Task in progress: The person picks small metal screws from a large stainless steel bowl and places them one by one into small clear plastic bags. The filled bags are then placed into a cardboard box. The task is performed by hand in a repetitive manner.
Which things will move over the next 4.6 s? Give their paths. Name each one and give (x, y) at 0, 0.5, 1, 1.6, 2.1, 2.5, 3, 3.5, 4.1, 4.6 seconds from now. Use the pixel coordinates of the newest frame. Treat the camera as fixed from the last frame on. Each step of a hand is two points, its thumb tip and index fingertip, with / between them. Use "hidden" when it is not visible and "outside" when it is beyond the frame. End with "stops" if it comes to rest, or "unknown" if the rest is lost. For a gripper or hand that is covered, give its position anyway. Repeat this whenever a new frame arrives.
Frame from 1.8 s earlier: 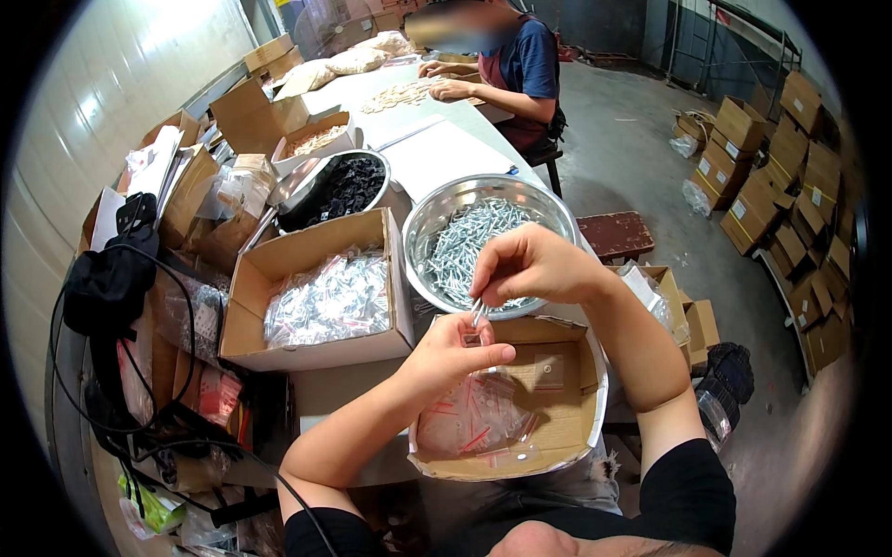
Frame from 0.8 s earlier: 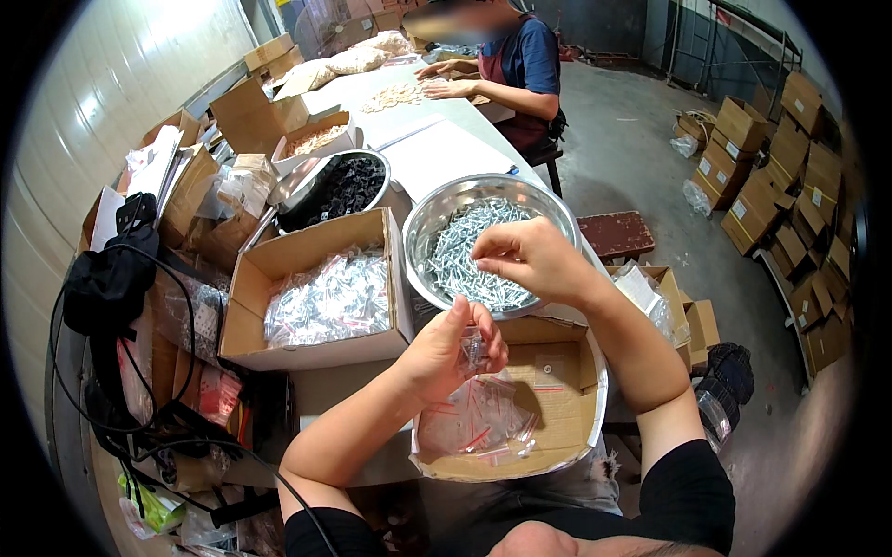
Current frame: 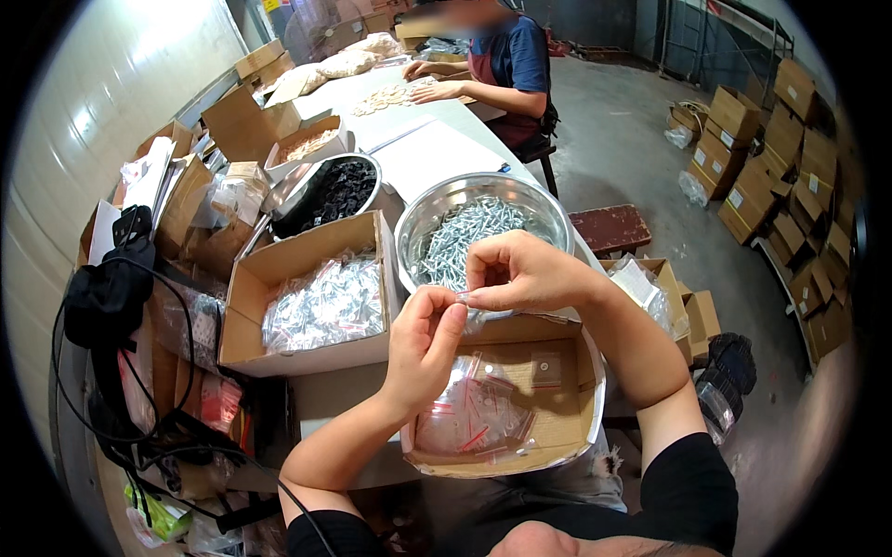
small clear zip bag: (471, 315) (468, 344) (465, 328) (458, 322) (359, 272) hidden hidden hidden hidden hidden
small clear zip bag: (545, 369) (545, 369) (545, 369) (545, 369) (545, 369) (543, 368) (526, 374) (507, 381) (509, 386) (498, 373)
pinch of silver screws: (471, 319) (468, 347) (467, 332) (459, 326) (358, 279) hidden hidden hidden hidden hidden
pinch of silver screws: hidden hidden hidden hidden hidden hidden (496, 299) (487, 279) stops
left hand: (459, 306)/(460, 301) (458, 317)/(456, 323) (455, 322)/(451, 321) (450, 319)/(446, 321) (350, 267)/(346, 277) (521, 444)/(531, 409) (509, 399)/(514, 386) (506, 368)/(511, 355) (510, 374)/(506, 368) (503, 354)/(504, 350)
right hand: (472, 303)/(483, 296) (475, 326)/(480, 321) (475, 327)/(478, 319) (469, 320)/(471, 308) (480, 285)/(483, 275) (473, 307)/(487, 303) (496, 327)/(492, 309) (503, 285)/(487, 279) (509, 273)/(496, 272) (497, 276)/(487, 271)

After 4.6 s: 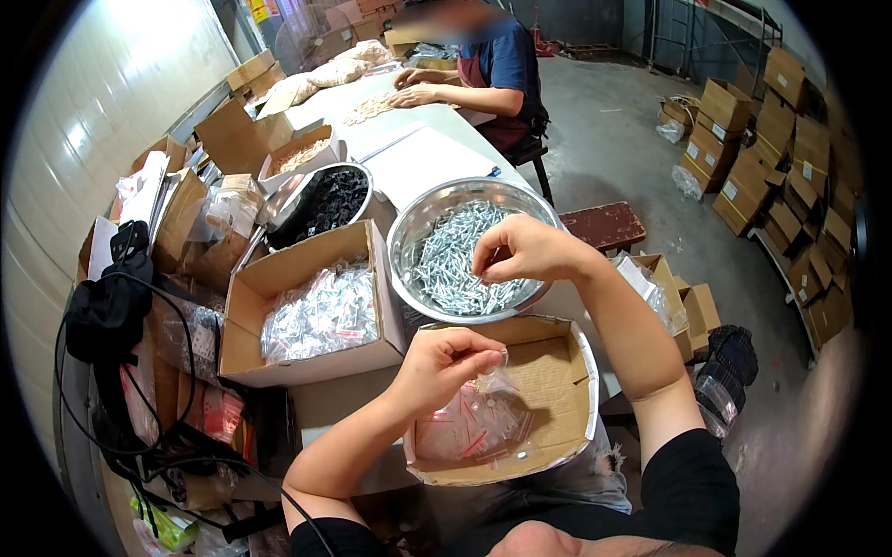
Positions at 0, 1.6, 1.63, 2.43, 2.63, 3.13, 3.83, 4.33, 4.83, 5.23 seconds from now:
small clear zip bag: (493, 376) (466, 356) (467, 356) (452, 348) (448, 345) (449, 345) (444, 339) (455, 346) (460, 344) (469, 309)
pinch of silver screws: (482, 280) (455, 332) (457, 332) (452, 345) (449, 341) (449, 344) hidden hidden hidden hidden
pinch of silver screws: hidden hidden hidden hidden (474, 312) (485, 283) (480, 275) (454, 337) hidden hidden
left hand: (497, 356)/(499, 353) (488, 339)/(479, 339) (488, 337)/(477, 342) (437, 301)/(452, 323) (429, 295)/(448, 323) (452, 305)/(450, 319) (471, 323)/(455, 326) (495, 351)/(492, 330) (449, 323)/(480, 317) (421, 296)/(467, 284)
right hand: (489, 280)/(480, 275) (466, 297)/(449, 286) (467, 292)/(453, 279) (484, 310)/(476, 306) (489, 320)/(477, 310) (496, 289)/(488, 283) (487, 274)/(485, 267) (469, 332)/(455, 325) (468, 338)/(461, 331) (468, 303)/(473, 297)

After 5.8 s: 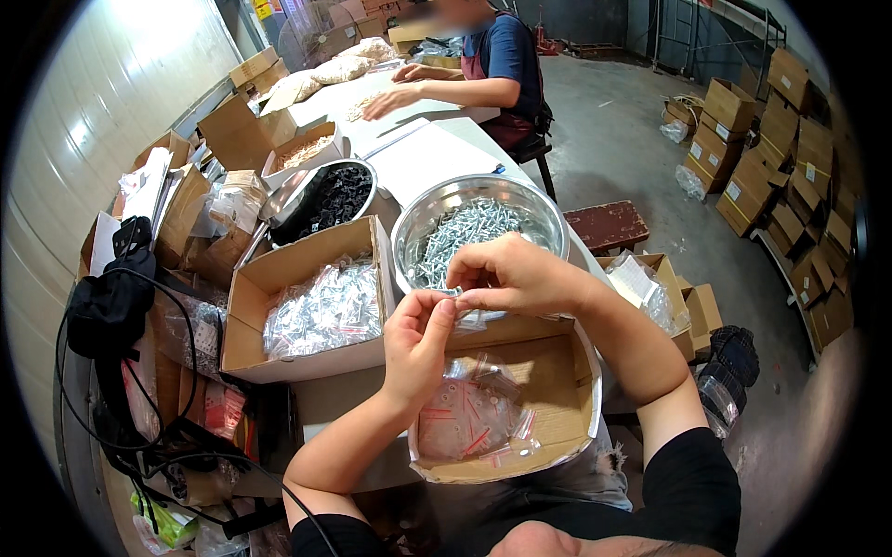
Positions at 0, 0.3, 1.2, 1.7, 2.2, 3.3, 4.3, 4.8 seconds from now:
small clear zip bag: hidden hidden hidden hidden (510, 390) (498, 341) (481, 347) (479, 358)
pinch of silver screws: hidden hidden hidden hidden hidden (483, 267) (500, 287) (492, 283)
left hand: (448, 303)/(453, 302) (435, 304)/(437, 307) (481, 401)/(499, 385) (470, 336)/(471, 329) (487, 419)/(513, 398) (481, 331)/(485, 332) (475, 322)/(482, 320) (478, 334)/(482, 332)
right hand: (462, 306)/(465, 292) (466, 307)/(473, 299) (471, 313)/(473, 300) (479, 324)/(463, 306) (492, 288)/(487, 271) (487, 265)/(485, 266) (512, 297)/(496, 287) (502, 290)/(488, 284)

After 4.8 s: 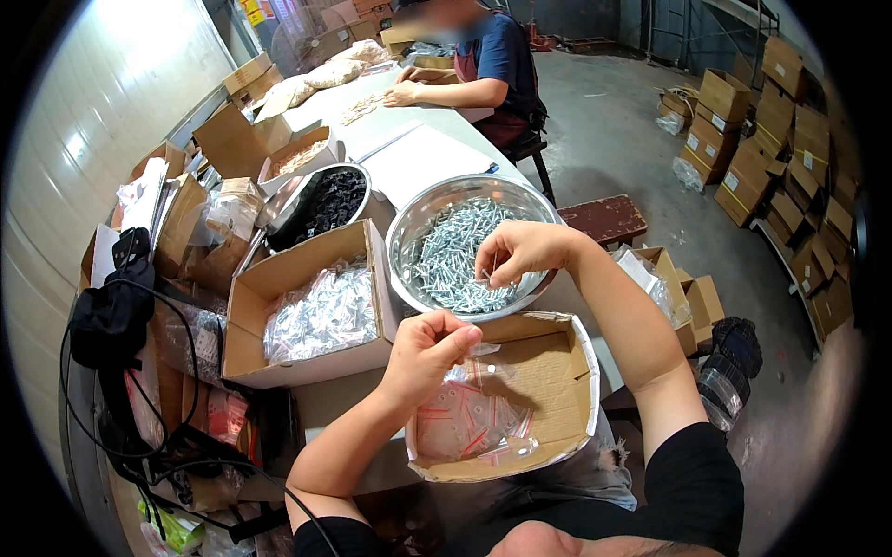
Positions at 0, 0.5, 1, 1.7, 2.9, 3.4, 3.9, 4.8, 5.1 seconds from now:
small clear zip bag: (475, 358) (486, 366) (474, 345) (468, 352) (457, 358) (462, 362) (450, 357) (465, 315) (456, 313)
pinch of silver screws: (486, 283) (485, 299) (477, 330) (470, 341) (457, 356) hidden hidden (465, 322) (456, 316)
left hand: (473, 334)/(477, 332) (494, 359)/(494, 350) (501, 362)/(491, 346) (490, 354)/(485, 334) (431, 315)/(491, 327) (453, 322)/(485, 327) (408, 302)/(492, 328) (449, 308)/(449, 286) (445, 304)/(449, 301)
right hand: (497, 289)/(482, 283) (494, 314)/(480, 304) (495, 331)/(482, 325) (488, 348)/(472, 339) (478, 335)/(451, 322) (479, 345)/(457, 339) (471, 342)/(449, 345) (481, 303)/(478, 292) (470, 309)/(467, 296)

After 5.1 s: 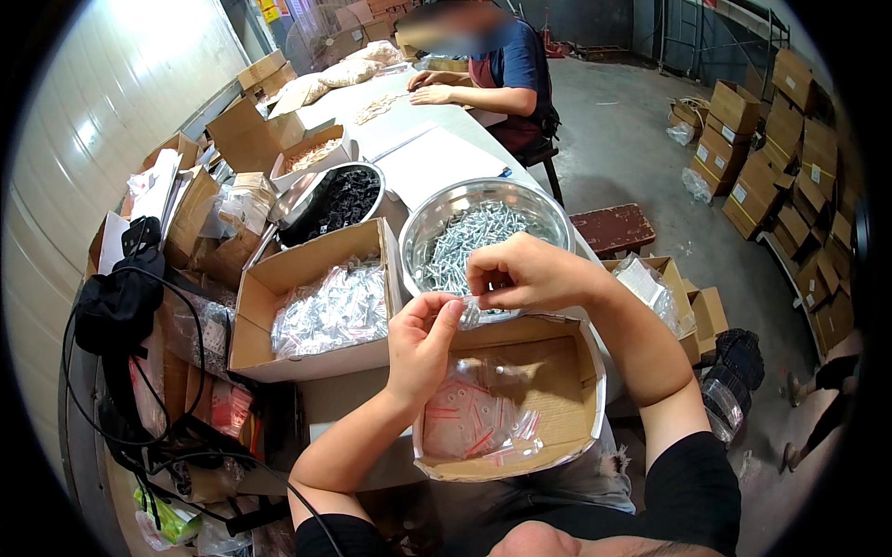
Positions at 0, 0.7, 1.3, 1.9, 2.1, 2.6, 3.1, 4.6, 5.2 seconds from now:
small clear zip bag: hidden hidden (497, 376) (513, 371) (496, 375) (513, 349) (497, 359) (461, 329) (465, 343)
pinch of silver screws: hidden hidden hidden (492, 294) (493, 274) (494, 274) (491, 273) (464, 312) (461, 336)
left hand: (457, 304)/(461, 301) (452, 308)/(452, 314) (476, 389)/(496, 377) (502, 367)/(502, 366) (499, 370)/(499, 361) (490, 348)/(503, 334) (487, 342)/(484, 346) (490, 345)/(489, 338) (498, 344)/(499, 324)
right hand: (483, 310)/(480, 297) (482, 311)/(480, 300) (493, 309)/(489, 286) (500, 299)/(499, 295) (499, 281)/(495, 278) (500, 274)/(483, 269) (499, 275)/(485, 270) (484, 306)/(467, 299) (490, 337)/(473, 331)

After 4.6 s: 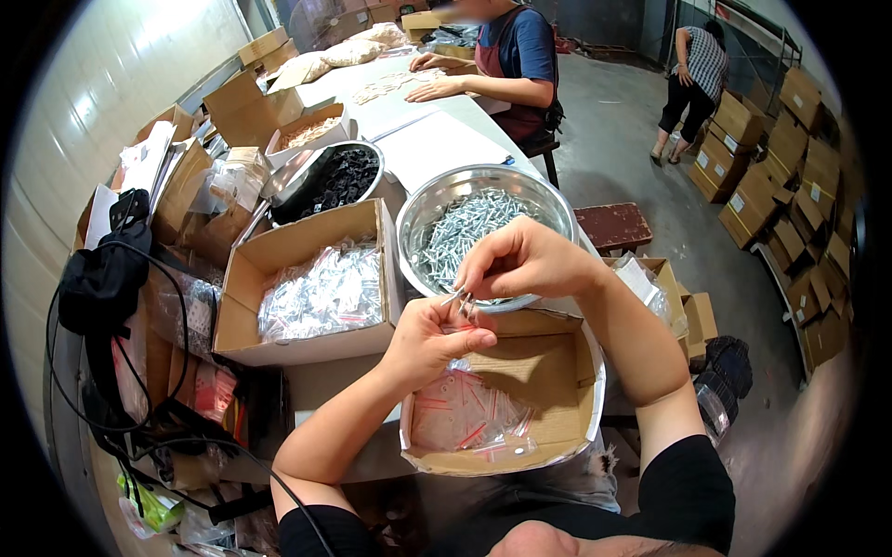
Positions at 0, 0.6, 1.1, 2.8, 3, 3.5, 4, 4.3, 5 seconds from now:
small clear zip bag: (459, 319) (461, 333) (466, 346) hidden hidden hidden hidden hidden hidden
small clear zip bag: hidden hidden hidden (516, 446) (533, 447) (523, 392) (482, 354) (480, 373) (484, 366)
pinch of silver screws: (464, 301) (460, 326) hidden hidden hidden hidden hidden hidden hidden
pinch of silver screws: hidden hidden hidden hidden (490, 287) (484, 255) (483, 252) (490, 257) (489, 248)
left hand: (488, 337)/(487, 329) (496, 336)/(497, 315) (481, 329)/(495, 324) (488, 477)/(496, 457) (517, 454)/(505, 444) (502, 379)/(506, 374) (490, 338)/(494, 333) (486, 337)/(479, 343) (485, 333)/(484, 339)
right hand: (485, 296)/(468, 288) (489, 329)/(472, 322) (485, 327)/(469, 316) (489, 320)/(484, 289) (495, 302)/(492, 288) (484, 253)/(481, 251) (489, 248)/(474, 243) (487, 248)/(482, 248) (488, 244)/(488, 242)

